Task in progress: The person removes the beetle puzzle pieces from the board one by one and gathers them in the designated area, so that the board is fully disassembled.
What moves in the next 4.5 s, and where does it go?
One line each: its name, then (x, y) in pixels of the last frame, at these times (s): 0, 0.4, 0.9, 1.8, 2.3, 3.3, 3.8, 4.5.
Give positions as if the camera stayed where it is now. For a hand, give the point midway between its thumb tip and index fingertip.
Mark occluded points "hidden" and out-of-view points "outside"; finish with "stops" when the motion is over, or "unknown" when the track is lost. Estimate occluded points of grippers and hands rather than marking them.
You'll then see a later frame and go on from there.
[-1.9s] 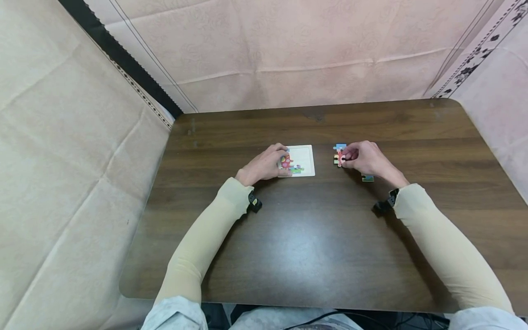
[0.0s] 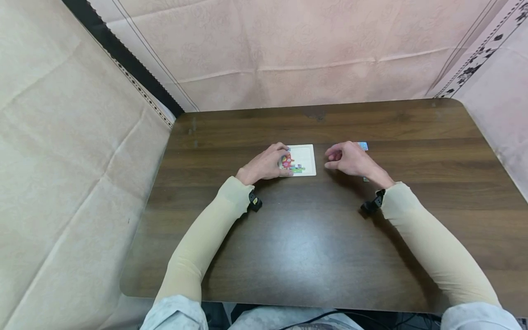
green edge puzzle piece: (297, 169) (297, 169) (297, 169) (296, 169) (297, 168) (310, 168) (327, 169) (342, 173)
right hand: (324, 161) (307, 165) (297, 169) (298, 170) (297, 170) (312, 170) (329, 171) (343, 175)

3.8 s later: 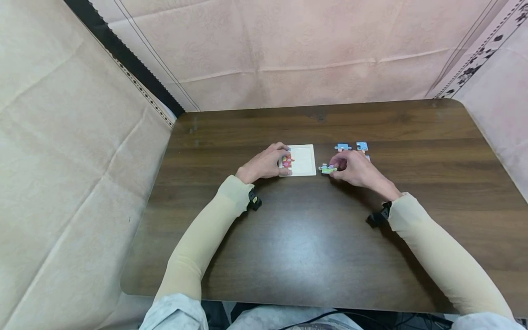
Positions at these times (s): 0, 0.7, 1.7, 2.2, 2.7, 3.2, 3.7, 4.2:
green edge puzzle piece: (328, 169) (342, 173) stops
right hand: (329, 171) (343, 175) (347, 176) (347, 174) (329, 167) (298, 157) (287, 156) (287, 155)

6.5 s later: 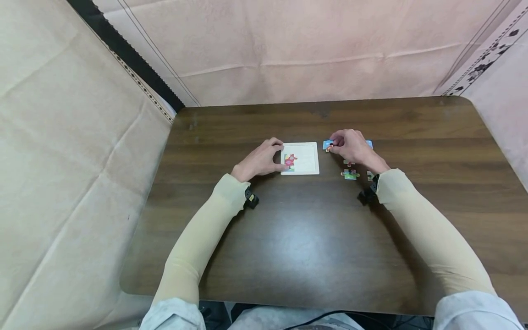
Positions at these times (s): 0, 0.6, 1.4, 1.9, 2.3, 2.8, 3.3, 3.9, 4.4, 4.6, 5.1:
red and orange edge puzzle piece: (290, 158) (290, 158) (290, 158) (290, 158) (290, 158) (290, 158) (291, 158) (290, 158) (290, 157) (292, 157) (304, 156)
right hand: (328, 145) (329, 146) (328, 146) (317, 146) (301, 153) (291, 157) (291, 158) (291, 157) (290, 158) (291, 158) (303, 157)

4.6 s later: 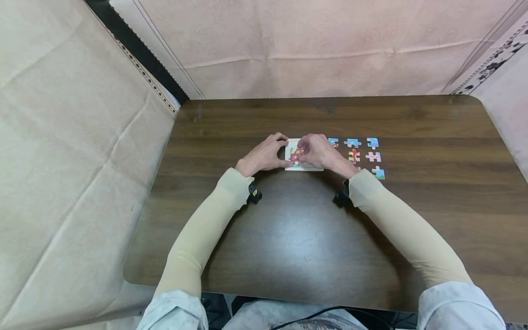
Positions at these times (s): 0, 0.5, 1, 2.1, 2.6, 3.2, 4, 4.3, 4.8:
red and orange edge puzzle piece: (297, 153) (309, 153) (318, 153) (335, 155) (335, 155) (334, 156) hidden hidden (336, 155)
right hand: (296, 154) (308, 153) (318, 156) (335, 159) (335, 158) (334, 156) (308, 158) (299, 161) (294, 163)

